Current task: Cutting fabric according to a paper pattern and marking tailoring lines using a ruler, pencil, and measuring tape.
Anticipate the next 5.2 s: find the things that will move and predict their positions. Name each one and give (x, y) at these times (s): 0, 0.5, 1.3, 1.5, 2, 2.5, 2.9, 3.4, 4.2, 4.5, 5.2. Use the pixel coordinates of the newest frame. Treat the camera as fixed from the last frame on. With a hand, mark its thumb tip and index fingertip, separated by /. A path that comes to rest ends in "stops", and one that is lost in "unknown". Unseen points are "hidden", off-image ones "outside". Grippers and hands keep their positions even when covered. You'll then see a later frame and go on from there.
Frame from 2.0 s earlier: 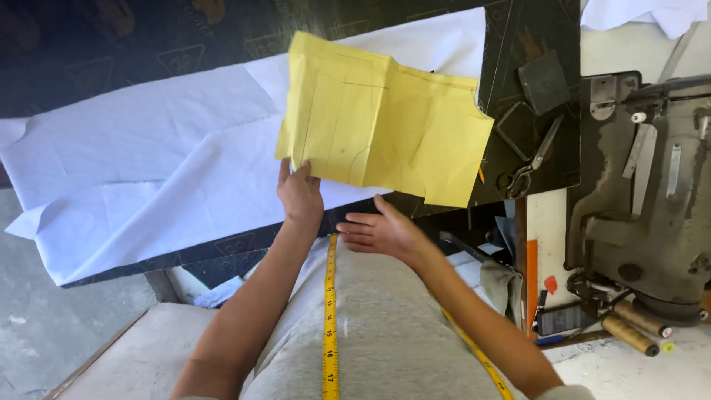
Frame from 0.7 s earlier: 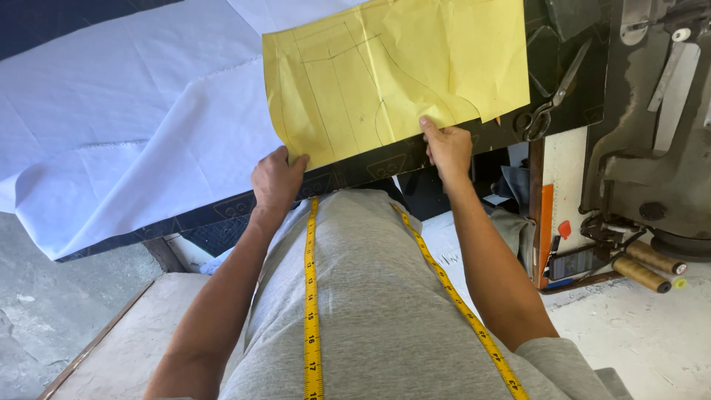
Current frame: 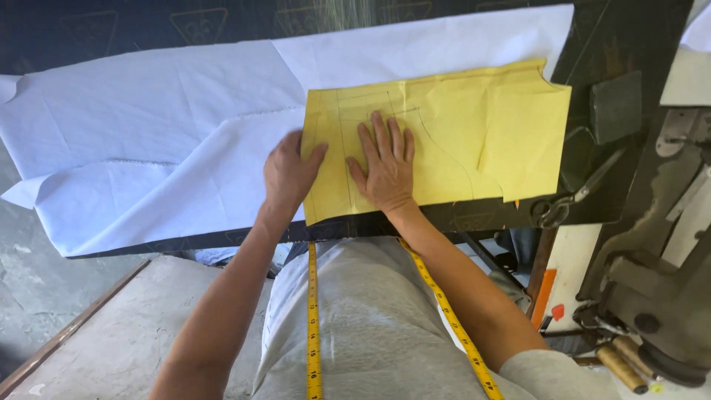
yellow paper pattern: (435, 142) (493, 127) (560, 142) stops
large white fabric: (222, 133) (222, 133) (263, 133) (265, 133) (263, 138) (279, 129) (282, 131) (281, 124) (228, 128) (258, 132) (215, 125)
left hand: (327, 150)/(308, 144) (382, 154)/(394, 142) (226, 157)/(212, 141) (226, 174)/(218, 168) (239, 176)/(222, 149) (325, 221)/(325, 226) (328, 225)/(330, 227) (322, 176)/(320, 169) (314, 56)/(307, 48) (171, 181)/(166, 169) (282, 118)/(273, 85)
right hand: (350, 155)/(359, 125) (414, 145)/(443, 106) (398, 124)/(398, 88) (399, 122)/(402, 114) (405, 137)/(407, 131) (413, 219)/(407, 216) (425, 214)/(421, 210) (417, 176)/(420, 167) (351, 82)/(353, 46) (347, 94)/(355, 47) (335, 174)/(343, 135)

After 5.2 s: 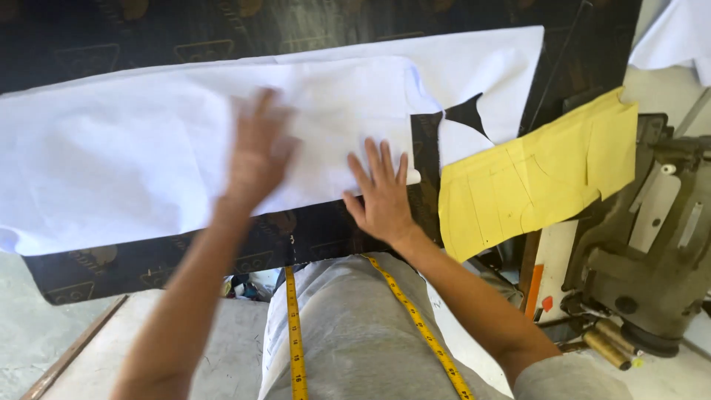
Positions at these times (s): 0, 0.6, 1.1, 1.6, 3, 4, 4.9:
large white fabric: (217, 150) (251, 149) (263, 138) (266, 148) (258, 144) stops
left hand: (288, 140)/(281, 109) (386, 92)/(391, 75) (398, 72)/(398, 72) (401, 133)/(406, 110) (409, 160)/(392, 161) (400, 154)/(391, 160) (399, 154)/(391, 160)
right hand: (344, 192)/(351, 153) (411, 198)/(419, 190) (415, 195)/(413, 208) (415, 199)/(410, 200) (415, 203)/(411, 199) stops

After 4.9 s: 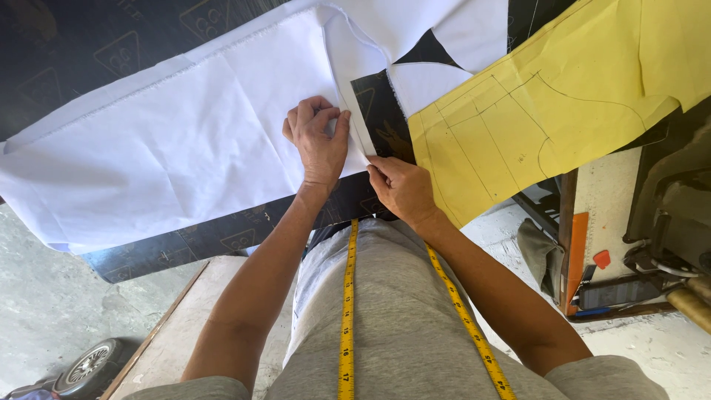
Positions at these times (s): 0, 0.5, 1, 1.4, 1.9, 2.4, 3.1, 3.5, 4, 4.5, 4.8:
yellow paper pattern: (561, 100) (561, 100) (561, 100) (561, 100) (561, 100) (538, 111) (381, 78) (373, 86) (369, 95) (362, 103) (357, 104)
large white fabric: (217, 128) (219, 129) (222, 132) (222, 131) (230, 123) (152, 167) stops
left hand: (345, 110)/(341, 119) (347, 111)/(342, 119) (347, 111)/(342, 120) (349, 127)/(348, 113) (337, 67)/(312, 23) (441, 196)/(435, 195) (270, 159)/(258, 162) (275, 156)/(264, 165) (275, 157)/(264, 167) (268, 160)/(256, 171) (267, 160)/(254, 173)
right hand: (369, 167)/(368, 161) (367, 166)/(368, 160) (366, 167)/(370, 160) (366, 168)/(363, 145) (390, 180)/(396, 157) (490, 184)/(496, 179) (424, 124)/(428, 129) (398, 154)/(406, 164) (317, 204)/(309, 163) (313, 206)/(303, 164) (311, 207)/(301, 166)

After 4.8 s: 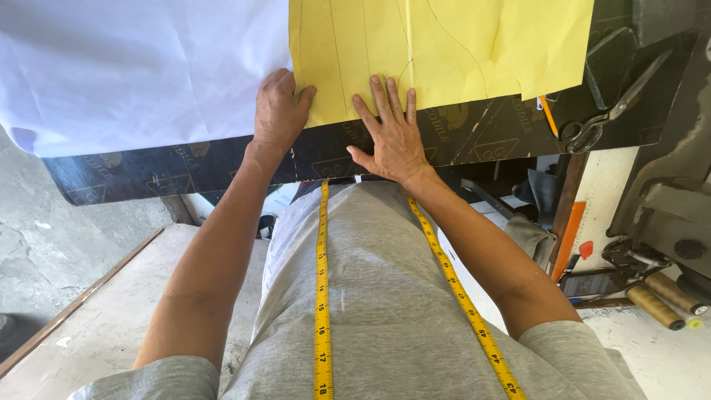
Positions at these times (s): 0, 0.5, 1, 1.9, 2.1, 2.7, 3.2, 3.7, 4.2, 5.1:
yellow paper pattern: (435, 36) (438, 23) outside outside outside outside (462, 19) (403, 56) (462, 51) (447, 43)
large white fabric: (191, 58) (191, 58) (194, 36) (226, 29) (222, 22) (218, 54) stops
left hand: (308, 88)/(292, 99) (331, 84)/(321, 58) (322, 49)/(323, 41) (338, 61)/(347, 72) (317, 19)/(327, 28) (360, 11)/outside (407, 55)/outside (392, 55)/(393, 3) (406, 64)/(396, 1) (409, 60)/(398, 0)
right hand: (347, 147)/(353, 96) (347, 138)/(353, 97) (344, 69)/(339, 45) (339, 65)/(354, 65) (341, 68)/(355, 65) (345, 68)/(347, 44) (514, 75)/(505, 88) (437, 41)/(440, 25) (459, 101)/(458, 122) (446, 93)/(440, 121)

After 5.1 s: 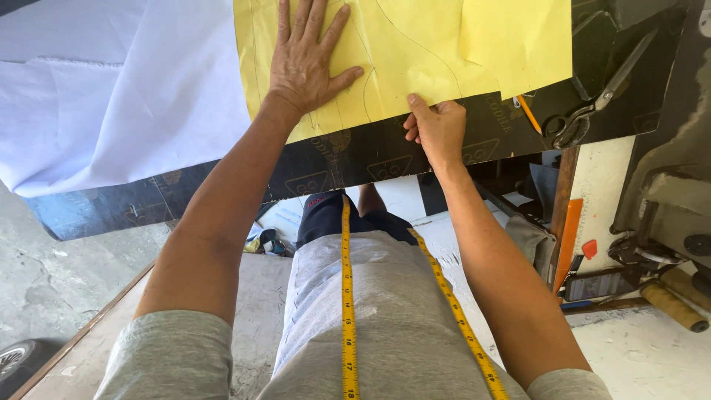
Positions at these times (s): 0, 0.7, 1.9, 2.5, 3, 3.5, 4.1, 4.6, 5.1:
yellow paper pattern: (400, 44) (385, 30) stops
orange pencil: (529, 114) (529, 114) (529, 114) (529, 114) (529, 114) (542, 92) (519, 132) (501, 247) (459, 76)
long dark metal ruler: hidden hidden hidden hidden hidden hidden (567, 32) (505, 157) (349, 48)
left hand: (365, 66)/(348, 4) (346, 77)/(333, 32) (294, 84)/(277, 38) (294, 73)/(290, 44) (338, 51)/(342, 36) (340, 56)/(345, 38) (338, 59)/(343, 38) (336, 56)/(337, 39) (356, 63)/(340, 22)
right hand: (410, 96)/(407, 127) (336, 101)/(355, 53) (351, 100)/(357, 61) (358, 99)/(360, 60) (484, 96)/(492, 80) (532, 97)/(549, 84) (499, 154)/(515, 150) (481, 250)/(486, 259) (449, 98)/(461, 90)

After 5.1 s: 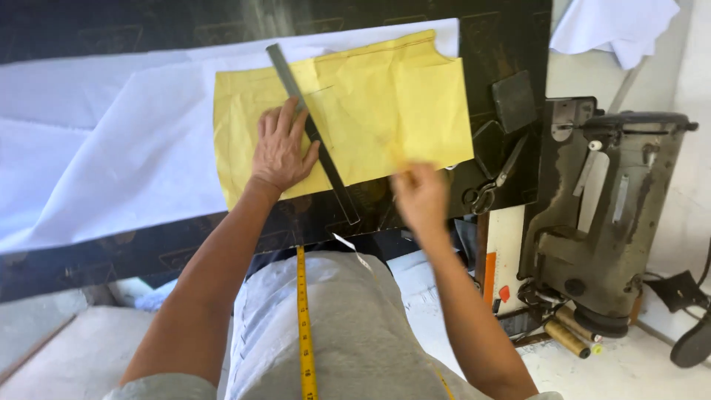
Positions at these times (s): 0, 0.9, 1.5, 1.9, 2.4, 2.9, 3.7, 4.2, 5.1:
yellow paper pattern: (342, 120) (355, 129) (333, 154) (276, 168) (281, 174) (281, 174) (350, 122) (324, 118) (324, 118)
orange pencil: (400, 161) (492, 128) (421, 192) (291, 246) (355, 72) (381, 138) (430, 204) (325, 108) (300, 91)
long dark metal ruler: (313, 133) (319, 138) (311, 122) (286, 64) (285, 66) (285, 65) (313, 132) (314, 137) (301, 118)
left hand: (319, 145)/(307, 114) (330, 148)/(310, 106) (327, 147)/(307, 103) (324, 144)/(307, 113) (304, 142)/(285, 113) (315, 153)/(293, 124) (326, 149)/(304, 104) (325, 149)/(305, 105) (314, 142)/(301, 141)
right hand: (394, 178)/(402, 173) (472, 147)/(473, 153) (405, 214)/(408, 219) (305, 233)/(307, 233) (332, 64)/(328, 66) (353, 137)/(347, 137) (432, 170)/(430, 179) (321, 121)/(318, 112) (318, 92)/(303, 85)

